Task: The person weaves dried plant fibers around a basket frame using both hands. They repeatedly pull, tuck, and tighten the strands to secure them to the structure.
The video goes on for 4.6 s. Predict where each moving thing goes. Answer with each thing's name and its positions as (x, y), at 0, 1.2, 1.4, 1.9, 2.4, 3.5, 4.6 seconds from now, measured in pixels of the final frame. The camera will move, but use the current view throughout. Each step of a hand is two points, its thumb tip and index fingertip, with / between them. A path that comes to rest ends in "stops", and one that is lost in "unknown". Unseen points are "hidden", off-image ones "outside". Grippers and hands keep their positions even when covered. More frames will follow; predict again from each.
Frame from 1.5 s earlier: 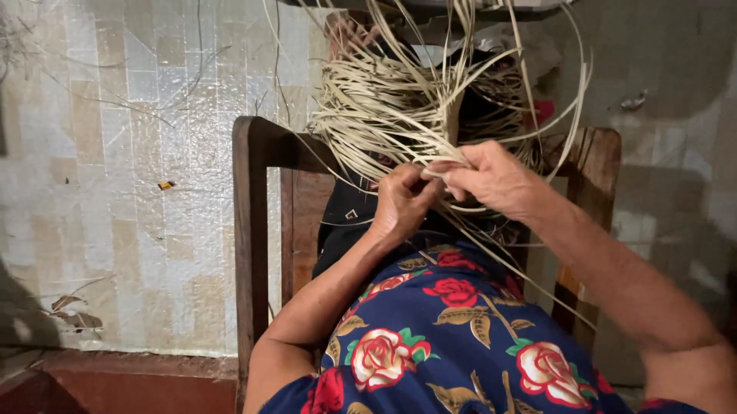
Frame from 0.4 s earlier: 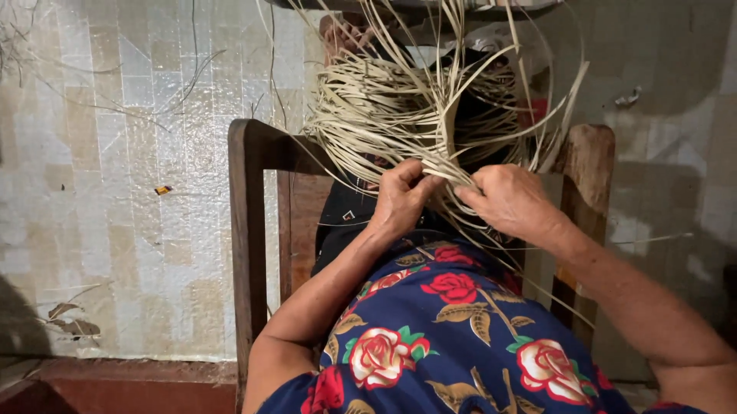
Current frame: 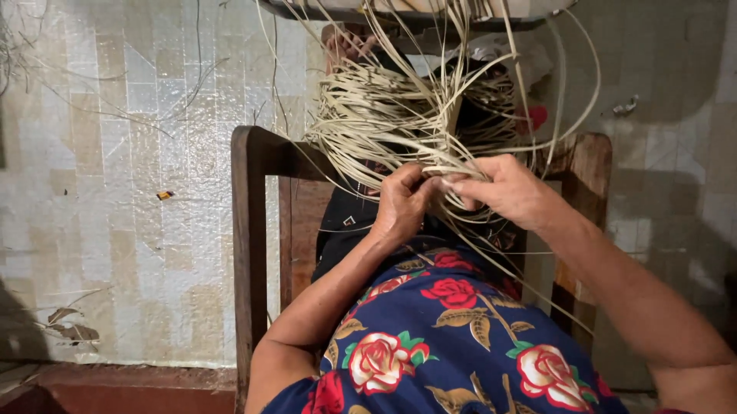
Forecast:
left hand: (447, 180)/(432, 189) (442, 179)/(437, 181) (449, 184)/(439, 188) (438, 178)/(433, 182) (441, 174)/(443, 173) (420, 163)/(424, 165) (283, 40)/(289, 42)
right hand: (455, 186)/(460, 198) (466, 192)/(473, 206) (459, 191)/(458, 187) (437, 182)/(436, 169) (461, 186)/(475, 200) (452, 188)/(467, 184) (449, 207)/(465, 219)

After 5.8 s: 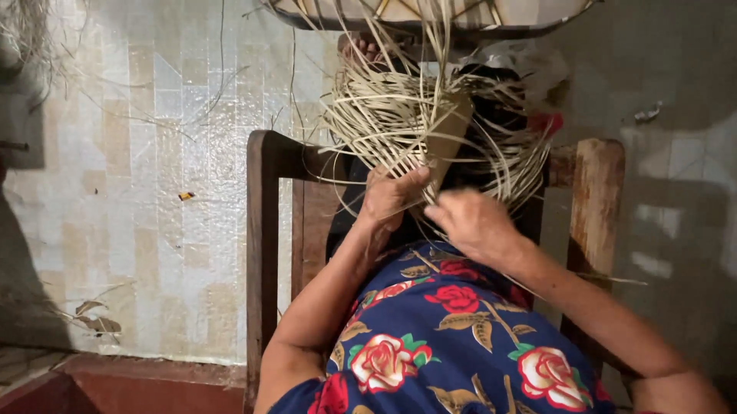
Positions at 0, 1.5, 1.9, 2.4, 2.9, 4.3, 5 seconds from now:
partly woven straw basket with loose fibers: (439, 136) (434, 138) (430, 130) (435, 126) (429, 134) (414, 133) (427, 136)
left hand: (433, 165)/(425, 159) (421, 153)/(407, 154) (442, 233)/(440, 224) (403, 179)/(393, 179) (318, 150)/(301, 146) (389, 180)/(371, 177) (401, 192)/(398, 194)
right hand: (432, 206)/(447, 213) (348, 261)/(344, 259) (439, 167)/(431, 147) (440, 167)/(449, 161) (430, 192)/(444, 200) (471, 6)/(471, 24) (417, 197)/(435, 194)

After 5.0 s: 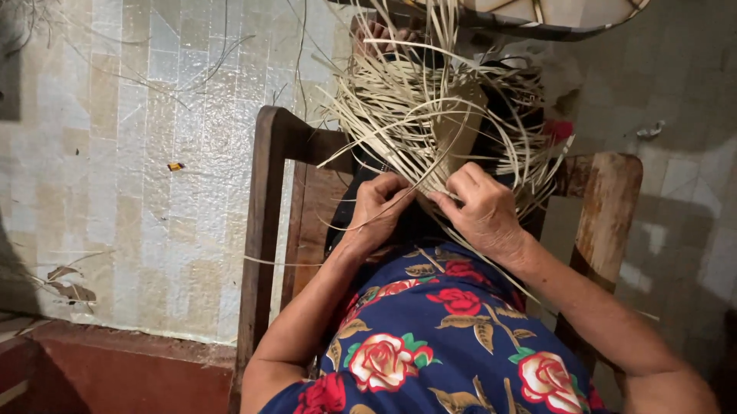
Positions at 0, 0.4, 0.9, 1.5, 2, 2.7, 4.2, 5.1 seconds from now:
partly woven straw basket with loose fibers: (451, 131) (450, 119) (451, 112) (454, 126) stops
left hand: (418, 188)/(414, 189) (414, 187)/(416, 187) (425, 180)/(422, 181) (433, 181)/(432, 182) (438, 181)/(437, 185) (446, 186)/(440, 186) (446, 181)/(440, 186) (443, 178)/(443, 180)
right hand: (434, 194)/(453, 193) (410, 173)/(416, 168) (408, 159)/(410, 158) (438, 183)/(447, 180) (458, 205)/(466, 204) (451, 183)/(434, 179) (457, 195)/(463, 199) (456, 205)/(461, 197)

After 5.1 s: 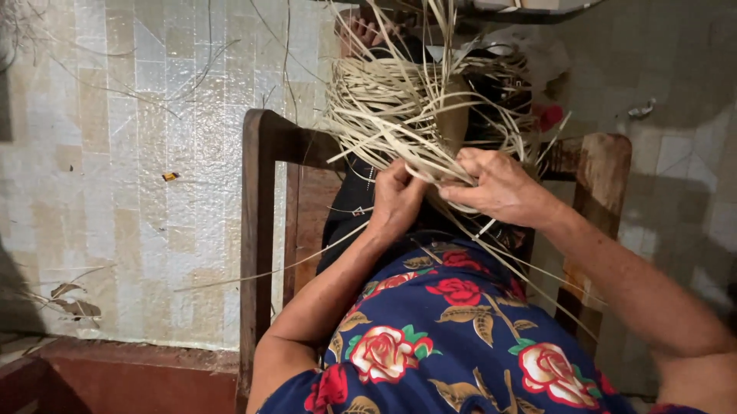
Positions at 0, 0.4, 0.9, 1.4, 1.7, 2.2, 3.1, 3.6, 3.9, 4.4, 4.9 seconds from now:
right hand: (446, 198)/(450, 190) (453, 186)/(469, 185) (451, 178)/(455, 181) (434, 168)/(440, 162) (439, 195)/(447, 183) (455, 187)/(464, 191) (437, 183)/(453, 176) (447, 193)/(477, 193) (443, 177)/(453, 179) (439, 167)/(434, 165) (432, 161)/(439, 153)

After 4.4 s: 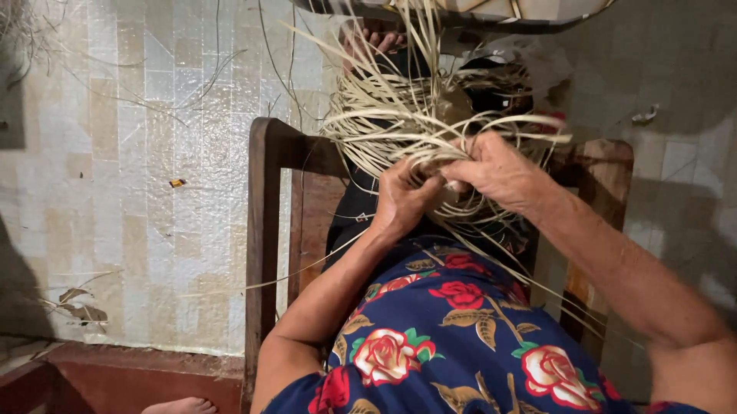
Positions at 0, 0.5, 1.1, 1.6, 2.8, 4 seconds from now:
partly woven straw basket with loose fibers: (442, 127) (439, 126) (443, 131) (443, 137) (469, 133) (458, 133)
left hand: (438, 177)/(432, 180) (428, 173)/(424, 179) (431, 169)/(426, 163) (393, 127)/(394, 130) (429, 168)/(430, 187) (459, 199)/(457, 192)
right hand: (440, 172)/(435, 170) (434, 166)/(440, 158) (434, 258)/(437, 242) (475, 225)/(473, 224) (591, 155)/(593, 102) (516, 248)/(494, 205)

